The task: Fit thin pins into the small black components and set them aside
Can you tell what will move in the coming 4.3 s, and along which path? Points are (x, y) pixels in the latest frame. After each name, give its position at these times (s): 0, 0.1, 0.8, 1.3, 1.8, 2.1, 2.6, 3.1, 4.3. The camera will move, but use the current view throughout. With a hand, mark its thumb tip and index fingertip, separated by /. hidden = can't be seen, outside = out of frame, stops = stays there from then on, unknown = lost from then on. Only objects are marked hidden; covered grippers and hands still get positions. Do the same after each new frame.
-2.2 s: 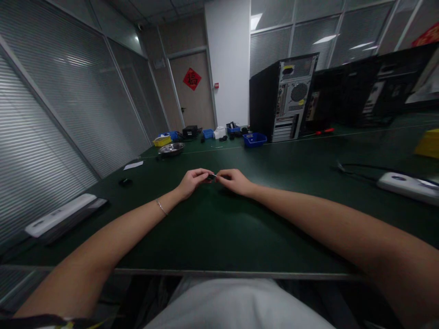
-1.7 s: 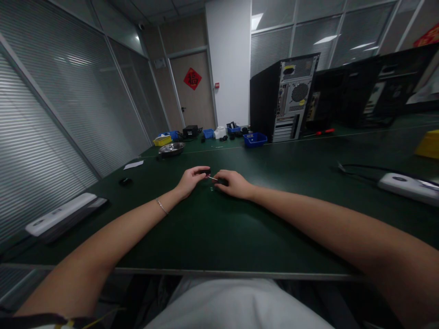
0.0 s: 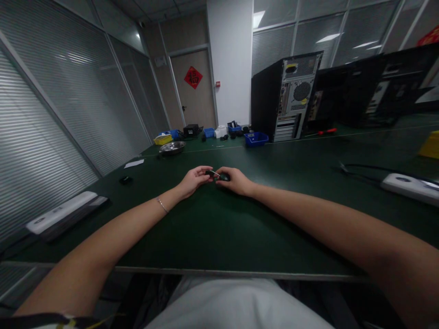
small black-handled screwdriver: (222, 176) (224, 173) (226, 167) (226, 169) (223, 173) (221, 176) (220, 177) (218, 181) (222, 174)
small black component: (210, 174) (211, 174) (213, 172) (214, 174) (214, 176) (213, 178) (157, 157) (105, 173) (206, 174)
left hand: (210, 178)/(212, 169) (210, 177)/(211, 170) (210, 177)/(210, 170) (214, 179)/(216, 170) (213, 179)/(219, 171) (214, 179)/(218, 174) (155, 157)/(156, 155) (103, 173)/(99, 169) (209, 176)/(212, 172)
right hand: (218, 183)/(215, 178) (218, 179)/(215, 174) (218, 173)/(216, 167) (218, 174)/(216, 168) (218, 178)/(214, 172) (218, 181)/(213, 176) (218, 182)/(214, 179) (216, 187)/(212, 185) (218, 177)/(216, 173)

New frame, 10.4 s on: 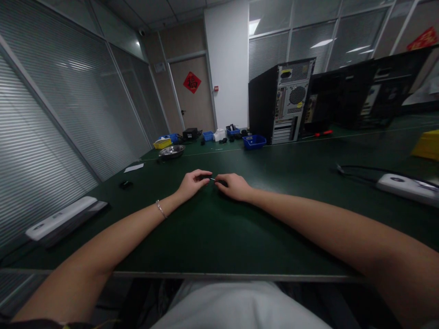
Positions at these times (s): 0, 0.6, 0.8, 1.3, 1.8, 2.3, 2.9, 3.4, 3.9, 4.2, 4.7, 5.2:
small black component: (205, 177) (207, 180) (207, 180) (207, 181) (206, 177) (197, 165) (108, 171) (180, 166) (208, 176) stops
left hand: (209, 181)/(212, 174) (211, 184)/(214, 177) (210, 184)/(214, 177) (209, 184)/(213, 178) (209, 182)/(208, 174) (195, 168)/(196, 162) (108, 174)/(105, 171) (178, 165)/(177, 164) (206, 177)/(206, 173) stops

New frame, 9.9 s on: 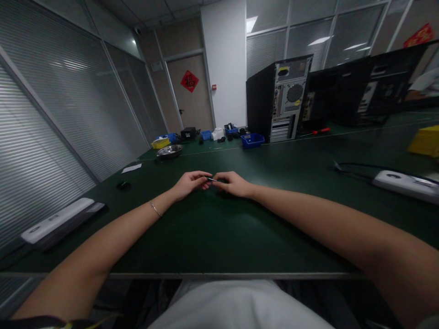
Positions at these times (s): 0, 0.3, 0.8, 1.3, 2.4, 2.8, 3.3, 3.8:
small black-handled screwdriver: (218, 180) (219, 178) (221, 179) (221, 189) (222, 172) (222, 175) (221, 179) (222, 175)
right hand: (214, 184)/(213, 186) (215, 180)/(214, 182) (218, 189)/(217, 186) (220, 201)/(219, 195) (215, 178)/(214, 176) stops

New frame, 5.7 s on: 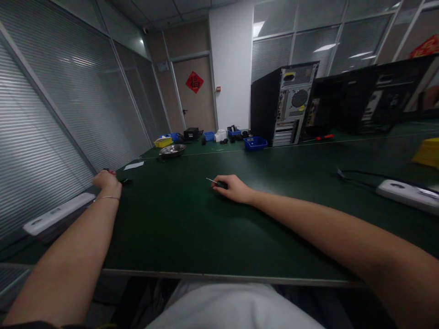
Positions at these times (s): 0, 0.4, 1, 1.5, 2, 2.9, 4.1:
small black-handled screwdriver: (217, 183) (217, 183) (221, 179) (222, 179) (222, 175) (224, 177) (222, 178)
small black component: (106, 170) (147, 173) (210, 176) stops
right hand: (216, 190)/(212, 188) (216, 191)/(212, 189) (217, 185)/(214, 183) (217, 182)/(215, 182) (217, 181)/(215, 181) (217, 181)/(215, 181) (220, 184)/(214, 177)

